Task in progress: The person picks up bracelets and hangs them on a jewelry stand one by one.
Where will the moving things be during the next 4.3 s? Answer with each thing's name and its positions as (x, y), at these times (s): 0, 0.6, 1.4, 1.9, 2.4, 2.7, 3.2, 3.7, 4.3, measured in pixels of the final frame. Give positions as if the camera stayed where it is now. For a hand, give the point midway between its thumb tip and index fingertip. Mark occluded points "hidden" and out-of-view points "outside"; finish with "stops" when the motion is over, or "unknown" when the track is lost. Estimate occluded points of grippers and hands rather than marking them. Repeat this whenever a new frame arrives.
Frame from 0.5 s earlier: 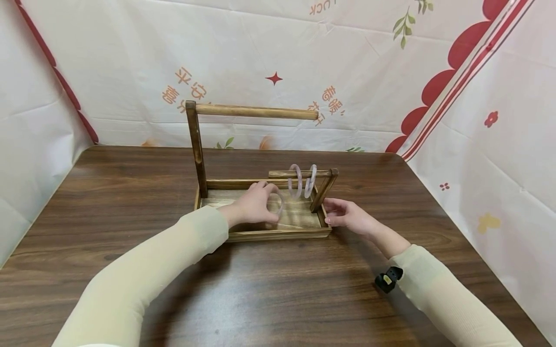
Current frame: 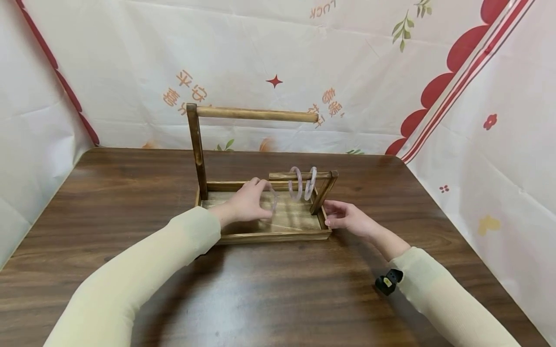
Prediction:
pale lilac translucent bangle: (269, 200) (260, 194) (254, 186) (252, 182) (256, 181) (259, 179) (265, 178) (271, 177) (279, 176)
left hand: (281, 201) (272, 194) (267, 185) (266, 181) (269, 179) (272, 178) (279, 176) (285, 175) (293, 174)

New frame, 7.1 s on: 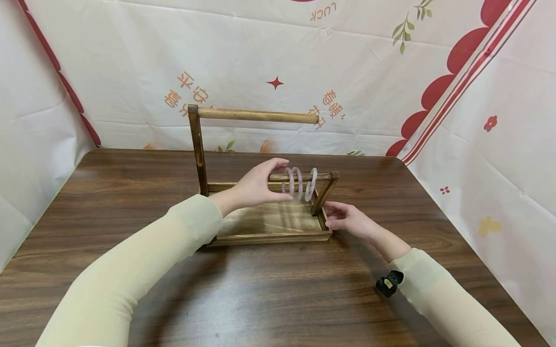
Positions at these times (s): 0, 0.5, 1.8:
left hand: (300, 179) (288, 179) (256, 186)

